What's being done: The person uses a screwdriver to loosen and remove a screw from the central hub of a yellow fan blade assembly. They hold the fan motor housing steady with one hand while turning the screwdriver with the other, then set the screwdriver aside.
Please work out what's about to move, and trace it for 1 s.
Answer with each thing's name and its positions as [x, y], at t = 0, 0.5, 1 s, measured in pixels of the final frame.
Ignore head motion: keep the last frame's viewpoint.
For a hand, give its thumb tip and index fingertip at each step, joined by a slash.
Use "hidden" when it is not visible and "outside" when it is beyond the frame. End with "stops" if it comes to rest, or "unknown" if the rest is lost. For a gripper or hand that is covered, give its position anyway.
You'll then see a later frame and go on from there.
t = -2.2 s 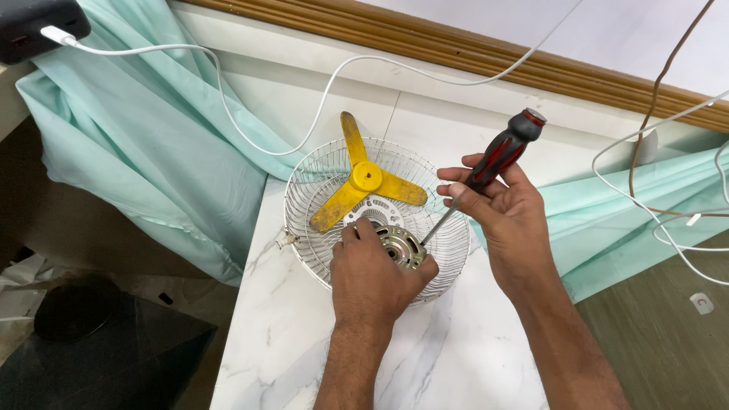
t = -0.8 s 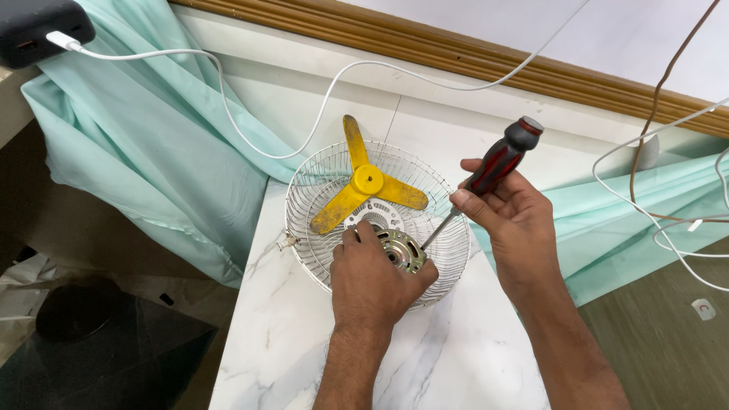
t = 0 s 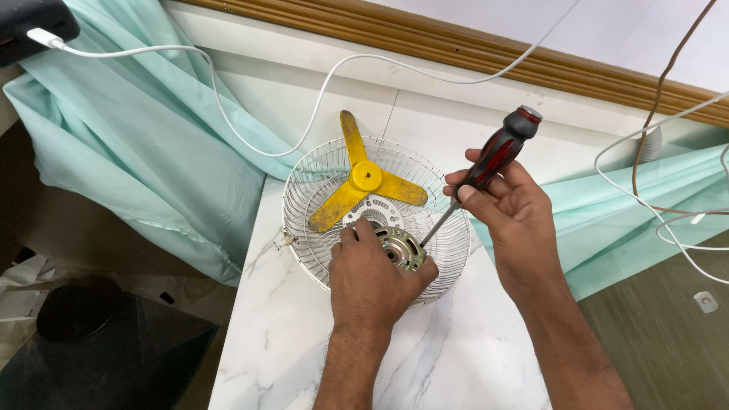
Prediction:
right hand: [460, 196]/[468, 163] [453, 195]/[465, 167] [457, 187]/[450, 178]

